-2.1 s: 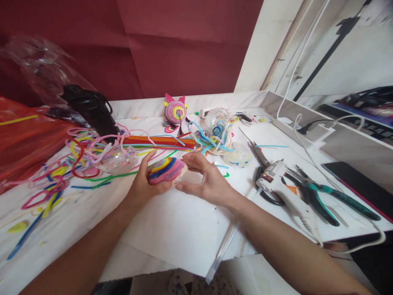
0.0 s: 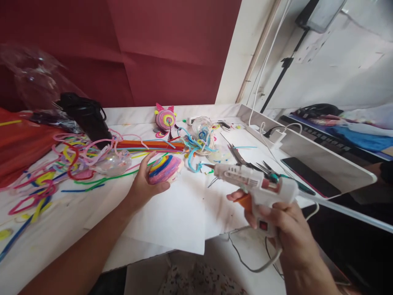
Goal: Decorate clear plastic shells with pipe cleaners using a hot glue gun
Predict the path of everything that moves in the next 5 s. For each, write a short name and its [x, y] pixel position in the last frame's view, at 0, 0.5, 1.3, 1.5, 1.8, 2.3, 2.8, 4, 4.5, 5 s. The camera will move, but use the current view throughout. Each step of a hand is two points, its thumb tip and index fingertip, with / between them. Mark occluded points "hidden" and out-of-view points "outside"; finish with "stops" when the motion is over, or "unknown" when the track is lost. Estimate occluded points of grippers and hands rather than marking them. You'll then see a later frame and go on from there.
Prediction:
white hot glue gun: [261, 188] [225, 206] [223, 212] [222, 212] [219, 214] [219, 214] [227, 209] [225, 212] [230, 209] [225, 214]
right hand: [252, 207]/[242, 202] [223, 223]/[213, 209] [220, 228]/[207, 216] [220, 228]/[207, 221] [221, 227]/[209, 227] [222, 230]/[213, 231] [226, 225]/[215, 219] [225, 225]/[217, 228] [227, 225]/[220, 224] [225, 227]/[218, 230]

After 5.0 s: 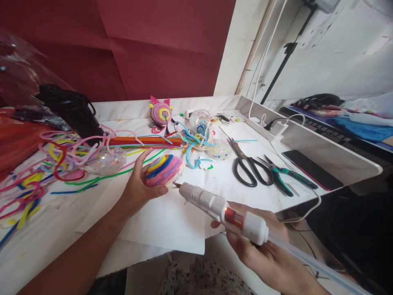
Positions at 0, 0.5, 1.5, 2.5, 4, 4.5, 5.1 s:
white hot glue gun: [226, 216] [240, 223] [251, 162] [259, 168] stops
left hand: [172, 186]/[152, 149] [168, 185]/[153, 151] [172, 180]/[153, 150] [173, 187]/[157, 152] [173, 190]/[156, 151] [164, 177]/[149, 149] [149, 166]/[152, 154]
right hand: [226, 229]/[219, 233] [233, 233]/[219, 221] [252, 171]/[250, 162] [182, 188]/[180, 191] [176, 187]/[180, 158] [177, 176]/[174, 154] [174, 171]/[172, 158]

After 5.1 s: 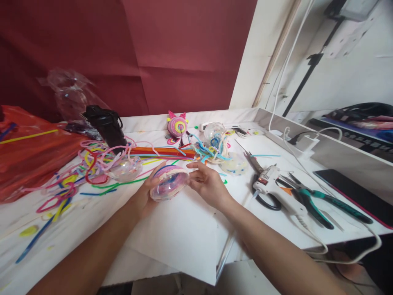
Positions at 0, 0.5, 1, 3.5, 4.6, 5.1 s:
rainbow pipe-cleaner covered shell: [169, 183] [172, 192] stops
left hand: [163, 176]/[167, 164] [165, 179]/[167, 164] [162, 179]/[163, 162] [165, 185]/[164, 167] stops
right hand: [187, 183]/[185, 169] [192, 182]/[185, 172] [184, 136]/[180, 127] [179, 125]/[181, 123] [183, 124]/[186, 123] [186, 120]/[190, 119]

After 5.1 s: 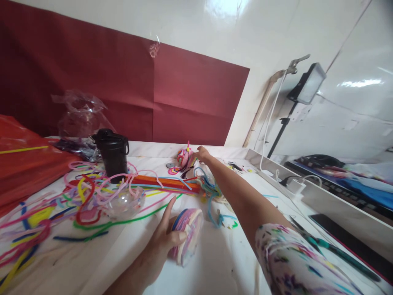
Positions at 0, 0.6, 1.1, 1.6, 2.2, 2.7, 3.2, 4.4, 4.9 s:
rainbow pipe-cleaner covered shell: [186, 235] [183, 230] [184, 231] [185, 232] [188, 225] [190, 226] [191, 226] [193, 223] [192, 221]
left hand: [183, 230]/[172, 200] [183, 227]/[169, 196] [187, 231]/[171, 194] [191, 237]/[171, 194] [196, 240]/[174, 191] [199, 246]/[176, 189] [199, 244]/[177, 189] [199, 238]/[178, 195] [197, 235]/[175, 193]
right hand: [192, 152]/[194, 151] [204, 176]/[197, 169] [217, 224]/[205, 206] [209, 238]/[198, 205] [199, 253]/[198, 203] [198, 247]/[198, 203] [203, 235]/[197, 205] [206, 230]/[201, 209] [211, 225]/[203, 210]

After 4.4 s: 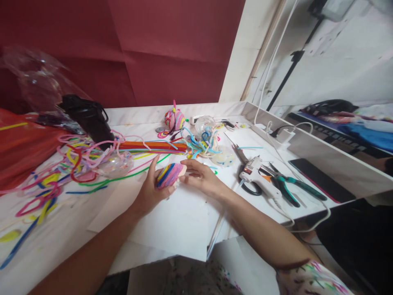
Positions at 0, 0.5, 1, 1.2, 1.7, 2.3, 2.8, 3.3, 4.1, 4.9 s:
rainbow pipe-cleaner covered shell: [170, 175] [168, 174] [173, 182] [176, 183] [178, 178] [177, 174] [173, 175] [172, 178] [171, 180] [171, 182]
left hand: [174, 185]/[158, 156] [172, 183]/[155, 154] [178, 196]/[163, 156] [178, 195]/[173, 163] [174, 190]/[180, 173] [157, 165]/[167, 166] [158, 168]/[164, 166] [160, 168]/[162, 167] [163, 170]/[161, 171] [139, 163]/[142, 163]
right hand: [178, 179]/[179, 165] [181, 175]/[180, 165] [174, 185]/[176, 167] [173, 182]/[176, 168] [178, 182]/[183, 161] [190, 176]/[187, 158] [188, 166]/[184, 163] [182, 168]/[184, 169] [184, 169]/[183, 175] [190, 163]/[185, 167]

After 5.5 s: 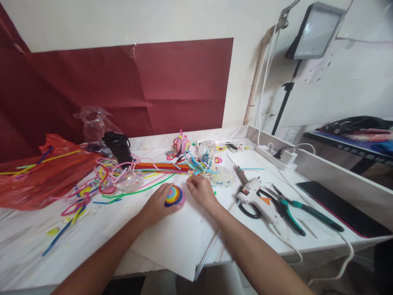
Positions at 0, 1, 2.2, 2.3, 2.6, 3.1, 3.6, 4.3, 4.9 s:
clear plastic shell with colored fuzz: [223, 176] [222, 171] [213, 166] [207, 170] [174, 185] [173, 185] [168, 182] stops
left hand: [179, 205]/[176, 186] [176, 203]/[173, 181] [170, 192]/[170, 180] [170, 192]/[170, 183] [169, 195]/[171, 194] [167, 198]/[168, 199] [163, 194]/[164, 195] [161, 189]/[159, 192] [162, 191]/[161, 192]
right hand: [189, 183]/[185, 185] [221, 174]/[225, 160] [211, 183]/[220, 146] [203, 189]/[209, 152] [170, 206]/[173, 169] [173, 189]/[173, 175] [176, 182]/[174, 184] [189, 171]/[186, 177] [183, 173]/[181, 178]

